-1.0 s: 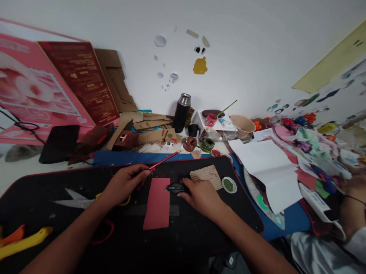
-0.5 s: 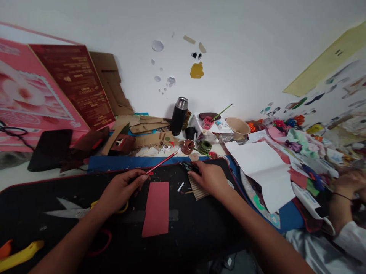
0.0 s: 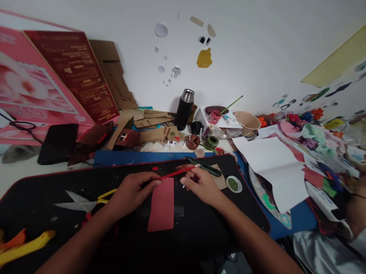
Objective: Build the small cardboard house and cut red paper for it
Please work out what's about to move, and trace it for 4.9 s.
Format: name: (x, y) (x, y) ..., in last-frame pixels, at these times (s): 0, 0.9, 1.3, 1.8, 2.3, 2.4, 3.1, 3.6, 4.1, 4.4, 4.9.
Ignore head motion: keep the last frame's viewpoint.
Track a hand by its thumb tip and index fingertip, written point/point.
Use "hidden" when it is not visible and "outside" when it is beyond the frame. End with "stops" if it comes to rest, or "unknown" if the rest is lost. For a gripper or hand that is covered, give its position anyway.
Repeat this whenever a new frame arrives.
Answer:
red pencil: (173, 174) (201, 180) (199, 178) (197, 180) (192, 181) (190, 182) (183, 182) (180, 184) (190, 175) stops
red paper rectangle: (162, 205) (164, 203) (166, 188) stops
left hand: (160, 180)/(162, 184) (161, 233)/(173, 204) (169, 212)/(173, 193) (155, 167)/(155, 160) (170, 156)/(163, 152) (173, 155)/(164, 151) (174, 152)/(165, 154) (174, 148)/(166, 150) (173, 151)/(164, 152) (172, 152)/(167, 147) (142, 145)/(143, 134)
right hand: (178, 179)/(176, 171) (190, 174)/(183, 177) (188, 173)/(181, 175) (187, 175)/(180, 176) (182, 177)/(174, 179) (180, 178)/(173, 180) (172, 179)/(169, 184) (168, 182)/(165, 186) (180, 173)/(174, 174) stops

